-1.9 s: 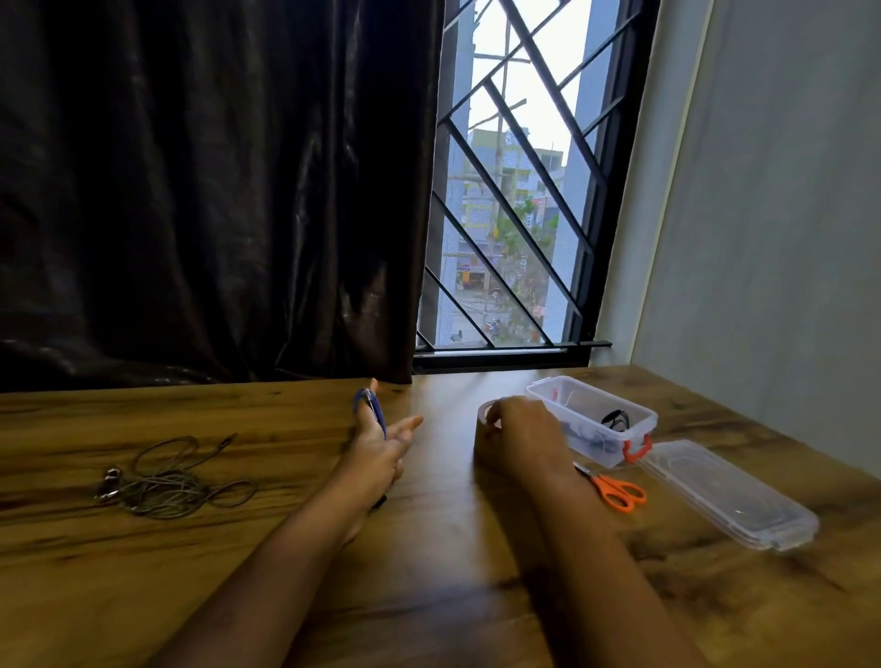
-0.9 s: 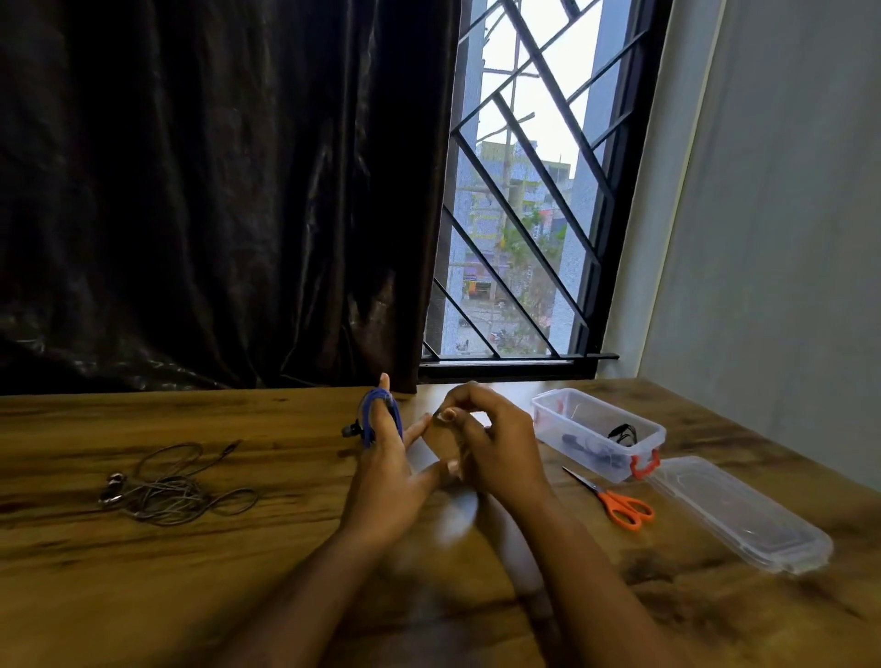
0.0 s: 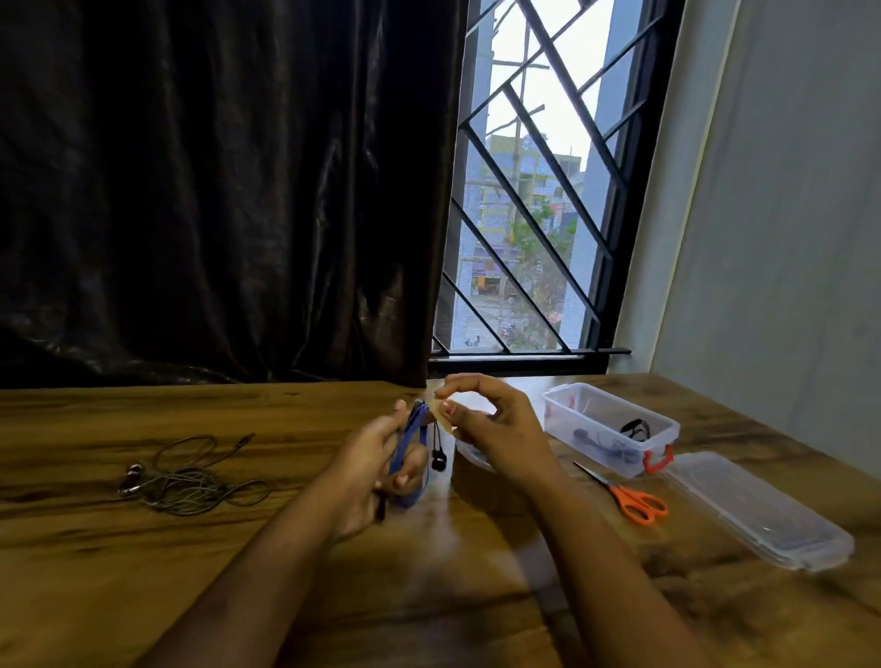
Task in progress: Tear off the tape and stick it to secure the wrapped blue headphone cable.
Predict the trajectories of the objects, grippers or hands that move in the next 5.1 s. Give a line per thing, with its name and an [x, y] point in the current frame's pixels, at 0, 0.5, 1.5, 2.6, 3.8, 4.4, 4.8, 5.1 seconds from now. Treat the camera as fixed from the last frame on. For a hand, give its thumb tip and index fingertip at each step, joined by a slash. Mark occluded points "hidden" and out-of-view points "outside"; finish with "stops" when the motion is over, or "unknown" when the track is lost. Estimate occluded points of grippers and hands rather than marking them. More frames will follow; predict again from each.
blue headphone cable: [412, 452] [407, 472] [409, 476] [398, 486] [427, 464] [419, 464] [419, 465] [421, 472]
small piece of brown tape: [440, 413] [410, 443] [407, 446] hidden [429, 416] [427, 414] [426, 415] [423, 421]
left hand: [403, 405]/[443, 425] [402, 449]/[443, 451] [400, 472]/[441, 447] [403, 471]/[427, 459] [424, 418]/[429, 420] [420, 419]/[429, 415] [428, 422]/[424, 407] [424, 413]/[419, 388]
right hand: [443, 403]/[437, 399] [414, 432]/[403, 425] [417, 440]/[408, 423] [414, 443]/[401, 443] [431, 420]/[433, 430] [432, 418]/[425, 435] [434, 417]/[426, 428] [431, 423]/[419, 432]

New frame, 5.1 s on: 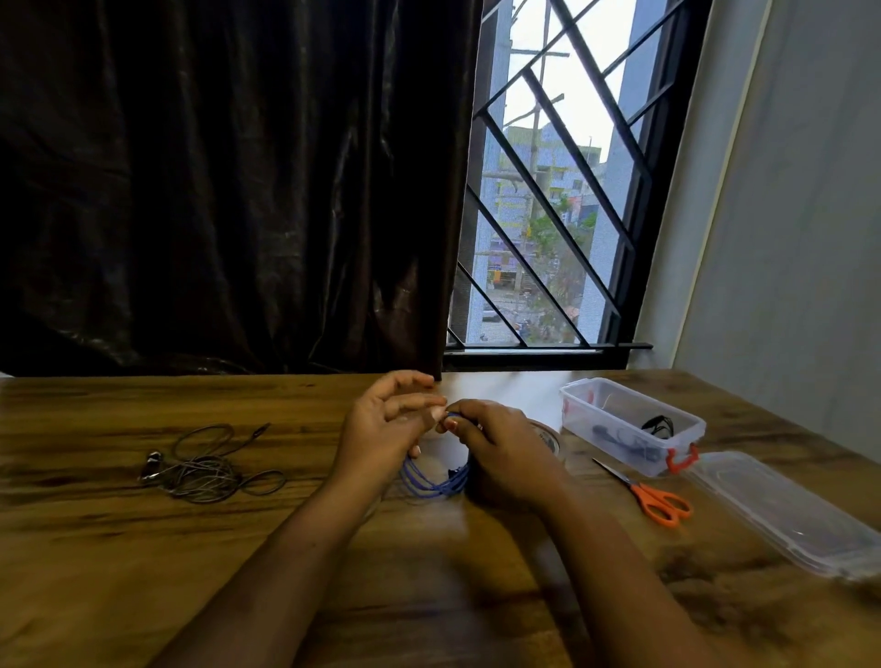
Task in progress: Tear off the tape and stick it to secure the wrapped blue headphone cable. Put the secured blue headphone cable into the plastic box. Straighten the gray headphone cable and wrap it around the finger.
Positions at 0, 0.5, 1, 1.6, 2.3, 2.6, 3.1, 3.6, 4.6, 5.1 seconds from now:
blue headphone cable: [435, 466] [434, 466] [435, 458] [450, 433] [551, 439] [633, 387] [639, 410] [641, 413] [646, 419] [646, 419]
small piece of brown tape: [438, 415] [432, 418] [425, 409] [443, 392] [527, 394] [609, 354] [616, 387] hidden hidden hidden
gray headphone cable: [204, 474] [204, 474] [204, 474] [204, 474] [204, 474] [204, 474] [204, 474] [204, 474] [236, 467] [361, 467]
left hand: [439, 406]/[434, 381] [433, 410]/[438, 417] [420, 400]/[427, 400] [425, 411]/[426, 398] [501, 418]/[507, 415] [577, 369]/[583, 367] [598, 389]/[602, 388] [544, 374]/[566, 374] [195, 444]/[216, 434] [320, 454]/[343, 439]
right hand: [446, 416]/[434, 425] [445, 414]/[437, 415] [435, 426]/[444, 415] [465, 400]/[475, 393] [553, 416]/[564, 409] [632, 384]/[648, 369] [638, 407]/[637, 402] [653, 379]/[637, 368] [237, 494]/[235, 468] [393, 460]/[382, 461]

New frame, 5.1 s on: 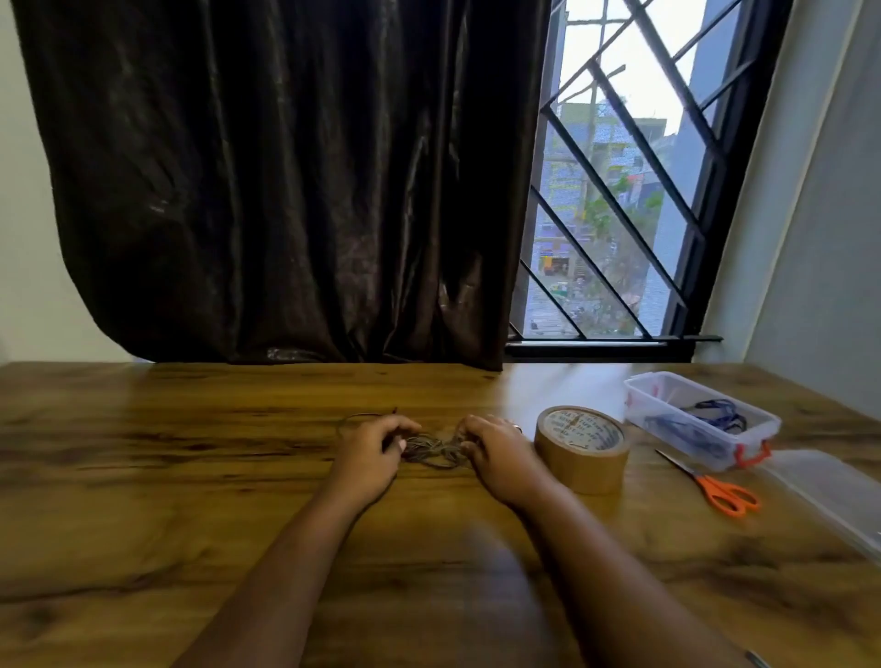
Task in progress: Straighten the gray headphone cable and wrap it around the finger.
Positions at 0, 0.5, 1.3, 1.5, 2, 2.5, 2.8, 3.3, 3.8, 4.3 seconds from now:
gray headphone cable: [432, 448] [481, 425] [465, 444] [478, 421] [491, 431] [505, 466] [510, 466] [466, 435] [465, 420] [474, 428]
left hand: [402, 434]/[420, 421] [467, 450]/[464, 435] [428, 382]/[439, 387] [405, 366]/[414, 369] [422, 385]/[420, 368] [463, 431]/[470, 368] [532, 433]/[530, 442] [453, 388]/[474, 395] [445, 375]/[461, 375] [403, 364]/[418, 368]
right hand: [463, 441]/[453, 442] [517, 415]/[506, 409] [461, 419]/[451, 409] [500, 404]/[487, 396] [511, 358]/[492, 394] [521, 340]/[506, 328] [545, 344]/[536, 334] [505, 394]/[499, 365] [483, 382]/[471, 394] [484, 391]/[495, 393]

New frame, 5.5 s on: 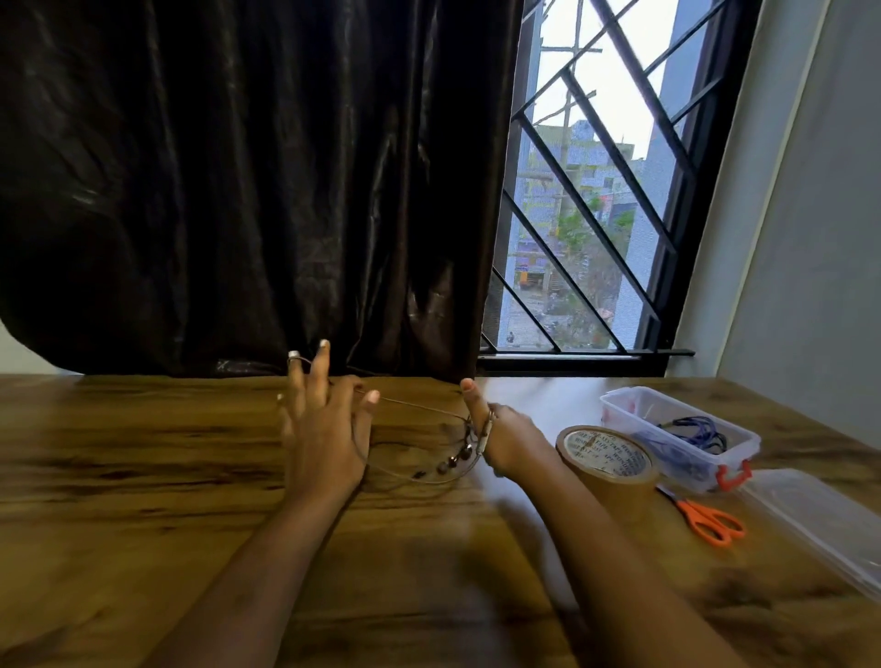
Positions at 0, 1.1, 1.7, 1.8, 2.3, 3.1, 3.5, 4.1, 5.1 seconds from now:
gray headphone cable: [432, 448] [420, 441] [430, 431] [426, 423] [433, 437] [445, 443] [436, 437] [443, 461] [440, 465]
left hand: [376, 394]/[367, 393] [404, 407]/[417, 369] [441, 408]/[420, 423] [421, 397]/[410, 418] [414, 407]/[402, 427] [377, 384]/[378, 416] [276, 398]/[270, 396] [364, 430]/[340, 418] [418, 421]/[423, 416]
right hand: [461, 374]/[465, 422] [427, 405]/[414, 363] [505, 354]/[437, 382] [525, 352]/[440, 381] [543, 351]/[469, 381] [551, 336]/[493, 347] [564, 348]/[515, 343] [544, 355]/[502, 352] [423, 428]/[434, 442]

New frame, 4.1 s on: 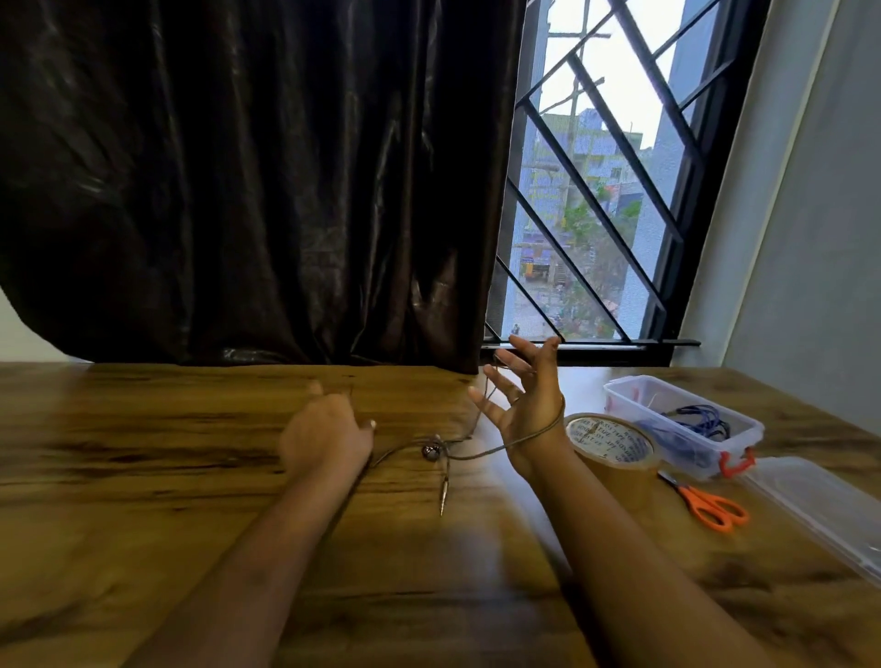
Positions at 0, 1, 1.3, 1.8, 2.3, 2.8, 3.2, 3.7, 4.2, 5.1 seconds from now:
gray headphone cable: [446, 446] [443, 450] [440, 442] [441, 435] [436, 425] [443, 423] [443, 426] [446, 424] [456, 413] [417, 457]
left hand: [369, 416]/[345, 404] [421, 407]/[427, 402] [409, 403]/[410, 418] [402, 401]/[420, 397] [416, 387]/[426, 395] [422, 384]/[431, 389] [426, 391]/[439, 387] [408, 382]/[431, 382] [386, 398]/[410, 407] [389, 377]/[401, 384]
right hand: [547, 342]/[506, 339] [427, 413]/[437, 427] [450, 430]/[448, 424] [465, 401]/[448, 397] [450, 395]/[433, 405] [439, 402]/[441, 395] [440, 394]/[444, 397] [435, 392]/[447, 407] [463, 381]/[455, 387] [459, 400]/[455, 395]

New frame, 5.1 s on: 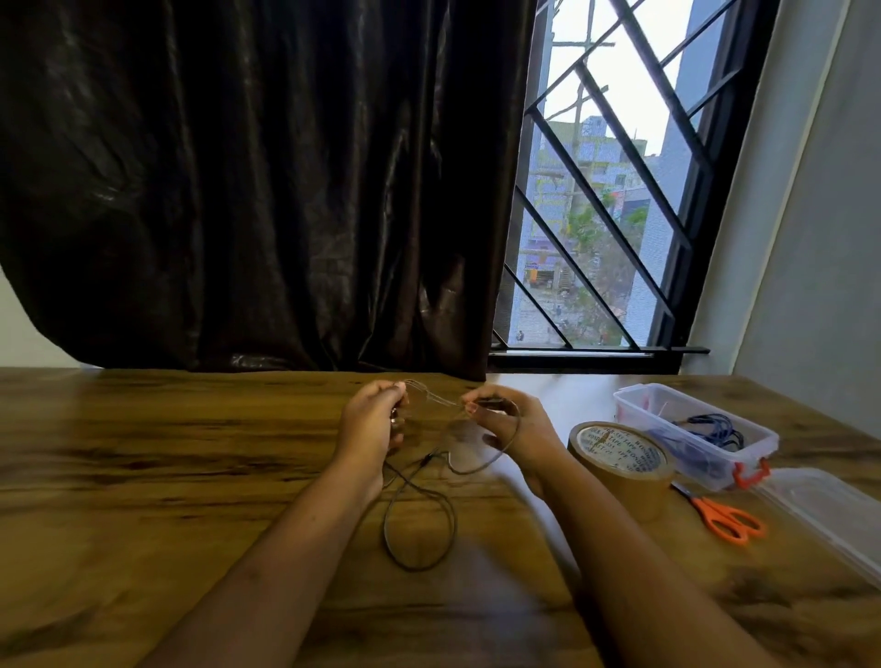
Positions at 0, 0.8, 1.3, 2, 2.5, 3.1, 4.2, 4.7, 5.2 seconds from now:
gray headphone cable: [425, 466] [418, 466] [433, 470] [444, 481] [454, 483] [455, 483] [458, 481] [459, 485] [460, 488]
left hand: [397, 385]/[409, 391] [428, 413]/[434, 382] [430, 404]/[436, 392] [418, 406]/[424, 390] [424, 397]/[437, 400] [428, 403]/[449, 389] [450, 407]/[453, 403] [425, 402]/[426, 404] [434, 407]/[440, 398]
right hand: [468, 407]/[463, 403] [426, 428]/[422, 389] [471, 401]/[457, 402] [444, 413]/[426, 409] [448, 399]/[450, 418] [462, 397]/[439, 382] [477, 386]/[466, 405] [452, 388]/[445, 409] [445, 398]/[442, 404]

